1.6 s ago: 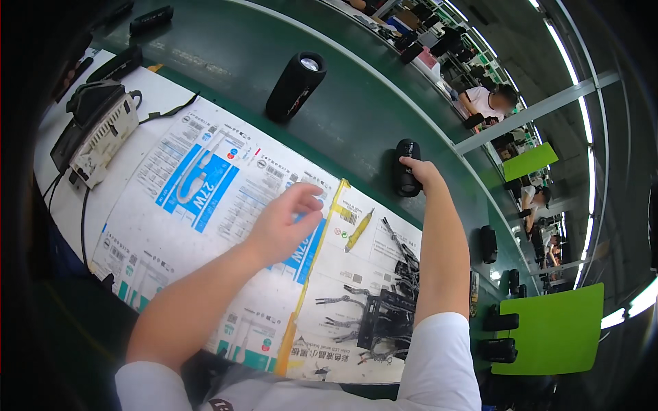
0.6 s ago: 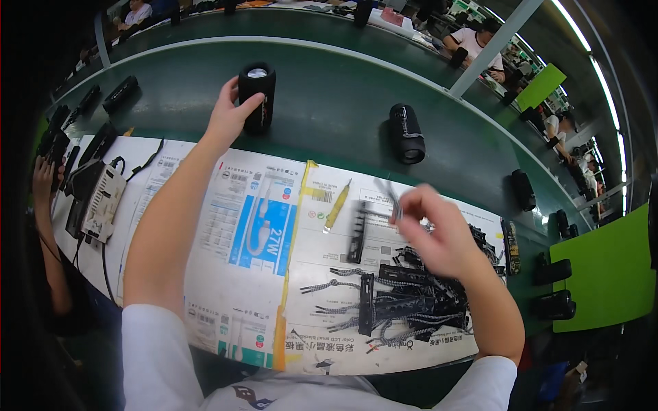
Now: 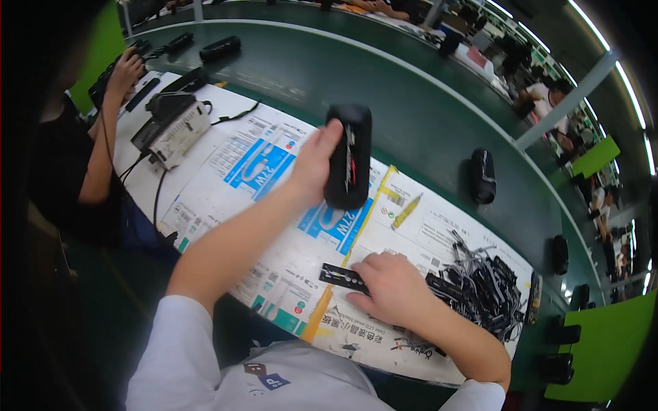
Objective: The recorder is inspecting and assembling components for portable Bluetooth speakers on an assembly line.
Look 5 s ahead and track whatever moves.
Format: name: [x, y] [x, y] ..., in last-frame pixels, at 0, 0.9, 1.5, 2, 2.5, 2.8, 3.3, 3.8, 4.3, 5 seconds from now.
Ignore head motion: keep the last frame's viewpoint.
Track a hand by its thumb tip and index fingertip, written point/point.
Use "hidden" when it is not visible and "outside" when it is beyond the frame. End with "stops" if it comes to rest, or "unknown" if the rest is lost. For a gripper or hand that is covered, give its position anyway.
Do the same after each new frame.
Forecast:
black cylindrical speaker: [347, 156] [362, 195] [362, 196] [358, 202] [359, 203] [361, 201] [359, 208] [352, 201] [396, 157] [463, 158]
black button panel with lanyard: [347, 277] [397, 203] [370, 193] [366, 198] [362, 199] [361, 196] [358, 207] [357, 197] [409, 145] hidden
left hand: [333, 120]/[348, 132] [333, 164]/[345, 162] [343, 179]/[346, 159] [353, 188]/[345, 167] [349, 179]/[354, 168] [345, 172]/[369, 175] [343, 176]/[378, 185] [347, 182]/[350, 164] [324, 157]/[323, 140] [344, 173]/[352, 153]
right hand: [360, 295]/[362, 271] [393, 236]/[399, 208] [363, 223]/[373, 195] [366, 232]/[369, 198] [371, 236]/[369, 202] [423, 209]/[416, 198] [387, 216]/[379, 201] [353, 222]/[364, 191] [391, 164]/[401, 154] [452, 154]/[476, 154]

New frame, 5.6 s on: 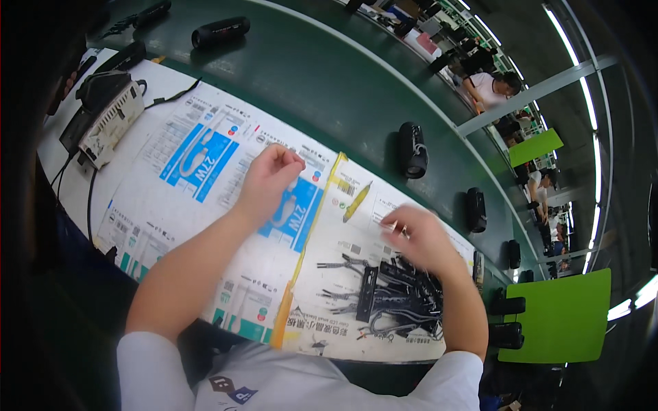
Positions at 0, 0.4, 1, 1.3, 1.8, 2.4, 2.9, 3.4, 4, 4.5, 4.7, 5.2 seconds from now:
black button panel with lanyard: [367, 293] [365, 303] [307, 227] [306, 227] [394, 240] [456, 296] [436, 298] [420, 304] hidden hidden hidden hidden
left hand: [297, 166]/[293, 165] [299, 177]/[305, 166] [306, 178]/[309, 172] [303, 183]/[311, 172] [342, 251]/[346, 245] [402, 401]/[392, 404] [333, 225]/[328, 220] [338, 237]/[335, 233] [340, 239]/[337, 235] [339, 245]/[333, 238] stops
right hand: [387, 237]/[388, 225] [359, 272]/[357, 261] [359, 277]/[356, 272] [331, 235]/[337, 215] [386, 271]/[391, 244] [443, 322]/[444, 282] [415, 300]/[422, 277] [399, 327]/[407, 294] [372, 327]/[388, 301] stops

